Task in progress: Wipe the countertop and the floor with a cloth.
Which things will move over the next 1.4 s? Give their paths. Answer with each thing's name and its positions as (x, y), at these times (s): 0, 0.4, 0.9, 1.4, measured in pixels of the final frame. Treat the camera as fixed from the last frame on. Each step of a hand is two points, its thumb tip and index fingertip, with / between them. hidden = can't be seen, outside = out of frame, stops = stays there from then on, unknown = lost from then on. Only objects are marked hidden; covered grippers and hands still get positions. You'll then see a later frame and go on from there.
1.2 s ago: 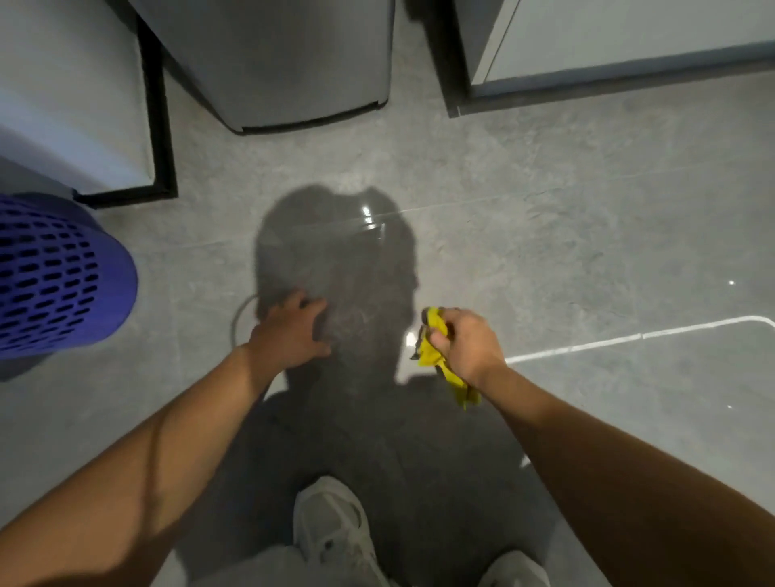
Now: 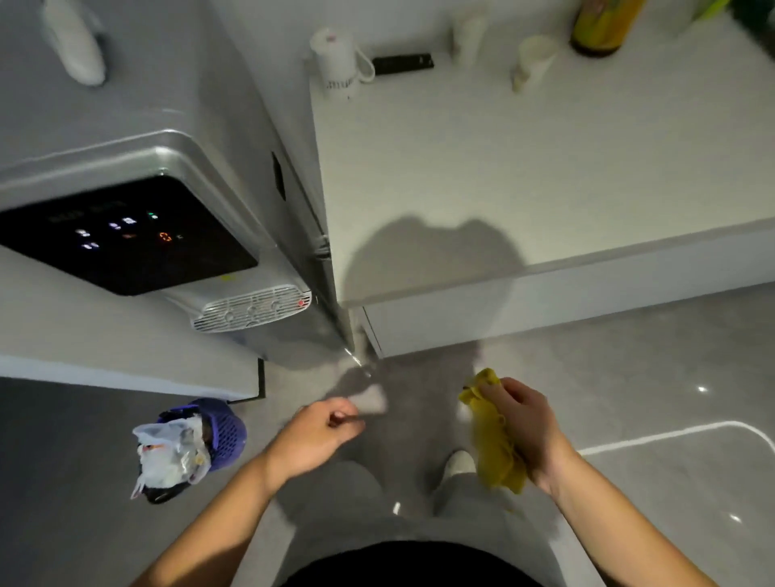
yellow cloth: (492, 433) (545, 247) (523, 180) (528, 187)
left hand: (361, 425)/(359, 422) (403, 261)/(401, 255) (416, 226)/(398, 186) (410, 221)/(397, 185)
right hand: (479, 385)/(483, 406) (530, 208)/(525, 221) (516, 184)/(521, 175) (513, 182)/(515, 172)

